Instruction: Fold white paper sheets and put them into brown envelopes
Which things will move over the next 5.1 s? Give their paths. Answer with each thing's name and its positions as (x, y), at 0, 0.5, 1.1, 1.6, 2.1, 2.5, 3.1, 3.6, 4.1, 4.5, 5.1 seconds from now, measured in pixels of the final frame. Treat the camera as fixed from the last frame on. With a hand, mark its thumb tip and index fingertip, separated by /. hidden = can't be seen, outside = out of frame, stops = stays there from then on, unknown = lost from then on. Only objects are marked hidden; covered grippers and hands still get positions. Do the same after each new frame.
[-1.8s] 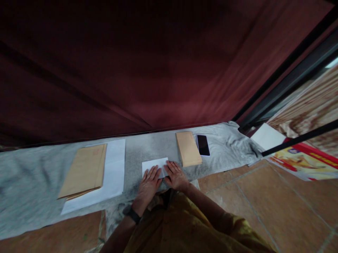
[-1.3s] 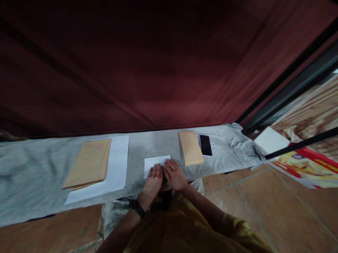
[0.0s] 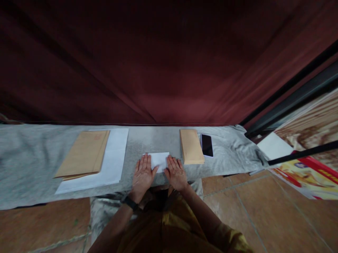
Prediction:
folded white paper sheet: (156, 162) (156, 162) (156, 163) (156, 163) (156, 163) (156, 163) (156, 163) (156, 163) (158, 163) (160, 154) (159, 158)
left hand: (157, 167)/(150, 156) (156, 168)/(149, 157) (158, 175)/(156, 163) (152, 183)/(146, 169) (154, 183)/(153, 170) (154, 183)/(153, 170) (158, 176)/(156, 165) (149, 172)/(145, 160) (149, 173)/(146, 161) (149, 174)/(143, 161) (160, 180)/(154, 167)
right hand: (166, 170)/(167, 159) (160, 166)/(163, 156) (165, 168)/(168, 156) (166, 168)/(169, 156) (167, 170)/(167, 159) (163, 169)/(163, 159) (165, 164)/(166, 154) (165, 163)/(165, 154) (168, 155)/(165, 155) (168, 158)/(168, 160) (165, 166)/(167, 166)

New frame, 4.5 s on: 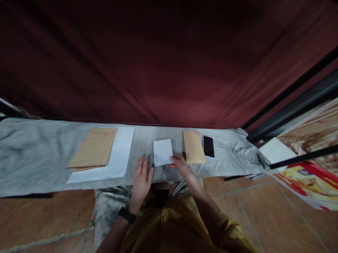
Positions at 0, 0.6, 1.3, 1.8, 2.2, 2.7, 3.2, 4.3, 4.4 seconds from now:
folded white paper sheet: (163, 153) (163, 156) (162, 158) (164, 160) (162, 163) stops
left hand: (152, 170)/(148, 158) (162, 177)/(157, 164) (162, 178)/(165, 165) (158, 173)/(166, 166) (147, 171)/(158, 166) (148, 173)/(159, 165) (149, 173)/(158, 163) (158, 165)/(154, 154) (157, 165)/(153, 154)
right hand: (171, 156)/(171, 158) (168, 163)/(170, 164) (167, 166)/(169, 168) (172, 168)/(169, 169) (164, 171)/(159, 166) (160, 165)/(159, 157) (169, 165)/(169, 156) (165, 170)/(166, 160) (165, 170)/(166, 160)

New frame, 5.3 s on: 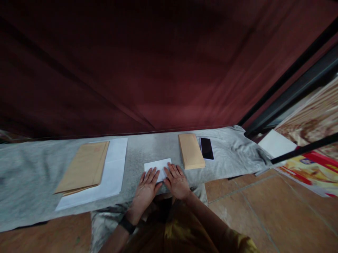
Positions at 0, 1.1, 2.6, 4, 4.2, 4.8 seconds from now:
folded white paper sheet: (158, 171) (158, 170) (158, 170) (154, 175) (153, 177) (158, 167)
left hand: (159, 183)/(160, 173) (154, 182)/(156, 171) (155, 182)/(155, 172) (150, 174)/(148, 172) (148, 173)/(146, 172) (151, 176)/(148, 173)
right hand: (165, 180)/(164, 169) (164, 180)/(162, 171) (169, 178)/(164, 171) (162, 175)/(162, 178) (161, 176)/(163, 178) (165, 166)/(167, 168)

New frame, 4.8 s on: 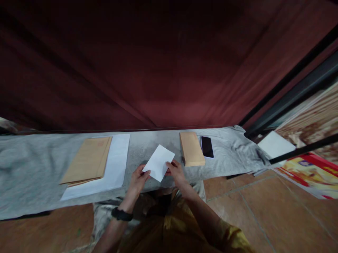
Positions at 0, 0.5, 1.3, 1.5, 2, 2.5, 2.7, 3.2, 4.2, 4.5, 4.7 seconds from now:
left hand: (152, 171)/(149, 168) (154, 169)/(140, 160) (147, 170)/(147, 161) (156, 181)/(156, 171) (156, 184)/(154, 173) (154, 182)/(153, 173) (153, 178)/(150, 168) (150, 167)/(147, 160) (156, 182)/(154, 171) (157, 182)/(154, 171) (159, 182)/(157, 170)
right hand: (166, 162)/(167, 164) (166, 163)/(168, 165) (158, 178)/(154, 170) (158, 177)/(154, 170) (168, 172)/(165, 164) (157, 179)/(153, 171) (158, 179)/(154, 171) (157, 178)/(154, 171) (156, 165)/(154, 157) (165, 163)/(165, 154) (166, 163)/(166, 154)

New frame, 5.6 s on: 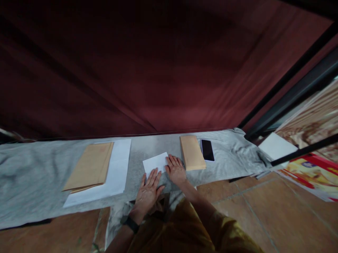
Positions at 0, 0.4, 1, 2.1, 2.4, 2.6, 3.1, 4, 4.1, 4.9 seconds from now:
folded white paper sheet: (156, 165) (158, 164) (156, 164) (153, 159) (151, 162) (156, 162) (157, 165) (156, 166) stops
left hand: (162, 186)/(162, 173) (159, 188)/(158, 174) (154, 189)/(150, 175) (152, 165)/(153, 166) (153, 166)/(154, 167) (150, 168)/(146, 170) (150, 174)/(148, 175) (160, 177)/(160, 167) (159, 177)/(160, 167) (149, 172)/(146, 163)
right hand: (166, 167)/(166, 158) (154, 176)/(153, 168) (169, 168)/(168, 160) (166, 157)/(163, 160) (162, 167)/(162, 169) (166, 166)/(166, 167) (161, 175)/(158, 167) (164, 172)/(161, 165) (164, 169)/(163, 162) (165, 167)/(163, 159)

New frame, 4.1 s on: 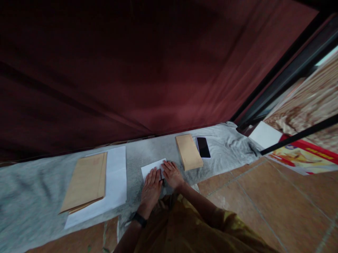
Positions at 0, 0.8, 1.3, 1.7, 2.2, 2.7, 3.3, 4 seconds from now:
left hand: (159, 182)/(159, 171) (149, 179)/(145, 169) (163, 187)/(159, 175) (161, 194)/(160, 180) (161, 200)/(159, 182) (161, 200)/(159, 182) (150, 186)/(153, 178) (143, 182)/(142, 170)
right hand: (163, 173)/(161, 166) (164, 171)/(161, 163) (164, 171)/(162, 163) (161, 180)/(157, 172) (165, 187)/(160, 178) (171, 187)/(167, 177) (162, 182)/(158, 175) (161, 176)/(155, 170)

